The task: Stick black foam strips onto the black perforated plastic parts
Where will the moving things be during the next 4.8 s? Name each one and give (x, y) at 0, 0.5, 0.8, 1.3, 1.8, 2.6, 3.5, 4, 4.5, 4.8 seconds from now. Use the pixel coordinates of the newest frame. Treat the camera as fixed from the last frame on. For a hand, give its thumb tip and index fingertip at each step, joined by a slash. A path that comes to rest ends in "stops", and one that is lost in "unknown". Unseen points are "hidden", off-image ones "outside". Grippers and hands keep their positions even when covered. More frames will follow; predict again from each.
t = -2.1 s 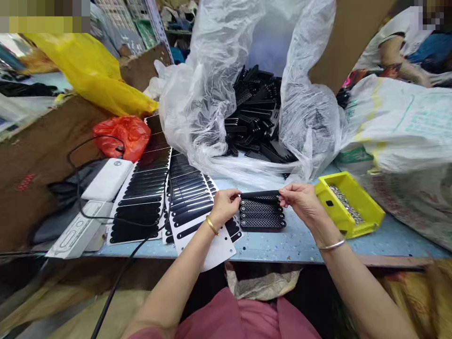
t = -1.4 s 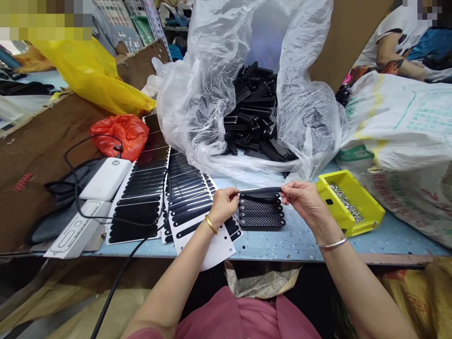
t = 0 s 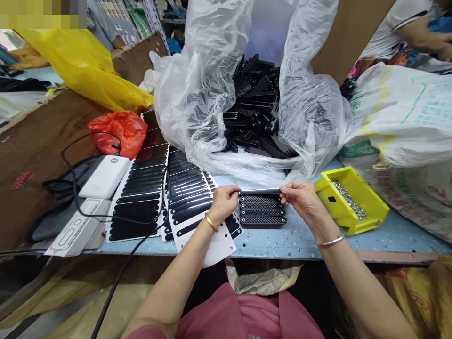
left hand: (235, 193)/(243, 192) (239, 188)/(241, 196) (240, 190)/(242, 194) (239, 191)/(242, 195) (240, 189)/(241, 195) (239, 190)/(241, 195) (240, 190)/(241, 195) (240, 190)/(241, 196) (247, 188)/(249, 184) (273, 203)/(273, 194)

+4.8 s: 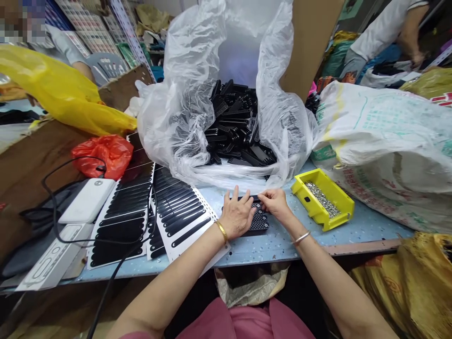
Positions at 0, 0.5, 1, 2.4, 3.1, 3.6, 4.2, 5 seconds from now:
bunch of black perforated plastic parts: (254, 230) (254, 230) (254, 230) (241, 235) (244, 234) (245, 228) (246, 242) (248, 241)
left hand: (254, 209)/(254, 200) (188, 229)/(188, 216) (163, 296)/(186, 266) (220, 236)/(226, 224) (223, 233)/(230, 226) (225, 231)/(229, 226) (222, 247)/(230, 243) (226, 241)/(231, 237)
right hand: (257, 194)/(258, 200) (261, 191)/(265, 202) (207, 233)/(214, 249) (255, 243)/(256, 239) (260, 235)/(262, 232) (267, 235)/(267, 227) (268, 241)/(264, 237) (267, 241)/(265, 234)

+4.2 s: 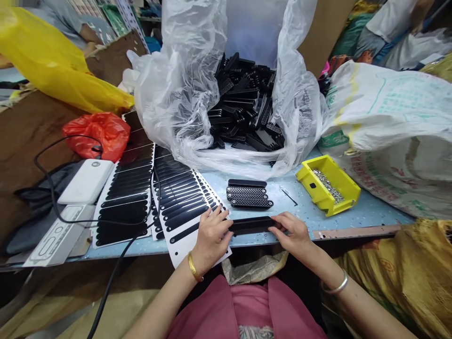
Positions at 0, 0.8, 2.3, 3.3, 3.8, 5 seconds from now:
bunch of black perforated plastic parts: (251, 225) (253, 224) (254, 220) (254, 221) (254, 218) (249, 209)
left hand: (228, 229)/(235, 225) (231, 224)/(236, 219) (242, 231)/(239, 213) (238, 227)/(233, 211) (238, 221)/(234, 206) (227, 212)/(231, 204)
right hand: (272, 224)/(268, 220) (272, 224)/(269, 218) (271, 222)/(275, 215) (271, 225)/(275, 216) (270, 221)/(270, 212) (269, 213)/(264, 205)

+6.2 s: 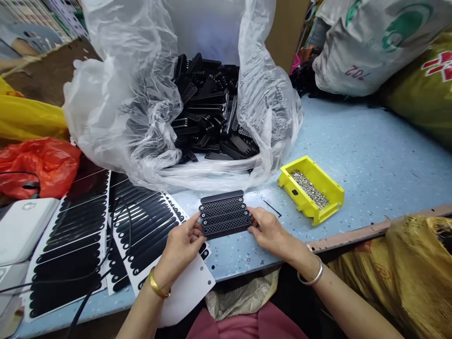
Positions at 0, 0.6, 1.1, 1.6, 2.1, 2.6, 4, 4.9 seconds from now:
bunch of black perforated plastic parts: (227, 225) (228, 229) (228, 229) (223, 232) (223, 232) (218, 232) (228, 228) (229, 228)
left hand: (204, 235)/(206, 213) (201, 236)/(202, 230) (199, 240)/(206, 234) (198, 243)/(207, 237) (189, 242)/(197, 236) (197, 233)/(205, 231) (205, 233)/(211, 230) (205, 232)/(211, 230)
right hand: (252, 227)/(242, 218) (303, 197)/(307, 200) (315, 185)/(312, 191) (225, 228)/(223, 234) (227, 231)/(220, 228) (223, 228)/(220, 232) (248, 222)/(244, 223) (247, 220)/(249, 224)

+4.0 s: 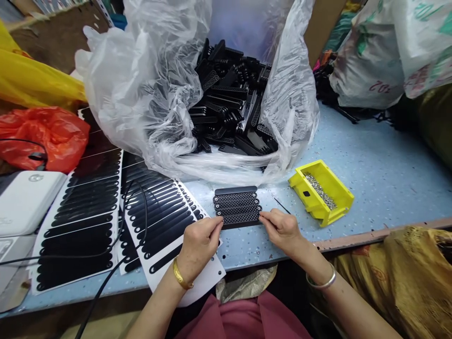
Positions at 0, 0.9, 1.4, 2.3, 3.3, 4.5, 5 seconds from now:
left hand: (221, 222)/(226, 220) (221, 221)/(226, 220) (221, 222)/(228, 223) (220, 222)/(226, 227) (219, 222)/(225, 230) (217, 230)/(220, 230) (217, 231)/(222, 231)

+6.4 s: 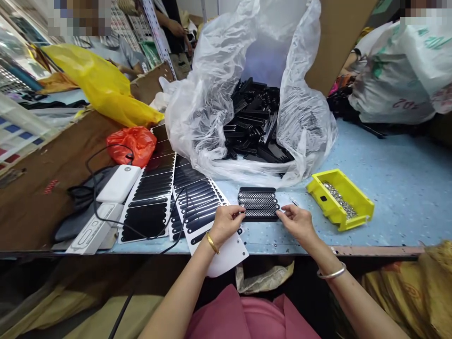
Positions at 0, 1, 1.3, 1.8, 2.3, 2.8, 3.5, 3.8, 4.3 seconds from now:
bunch of black perforated plastic parts: (260, 216) (260, 215) (260, 214) (260, 215) (259, 215) (271, 211) stops
left hand: (243, 214)/(247, 211) (244, 211)/(246, 214) (244, 211)/(245, 213) (249, 211)/(241, 210) (245, 209)/(242, 211) (271, 215)/(274, 210) stops
right hand: (276, 209)/(279, 211) (276, 210)/(277, 215) (276, 211)/(277, 215) (276, 211)/(277, 216) (279, 209)/(278, 217) (285, 214)/(281, 214) (283, 212)/(279, 215) (280, 212)/(279, 217) (278, 213)/(278, 215)

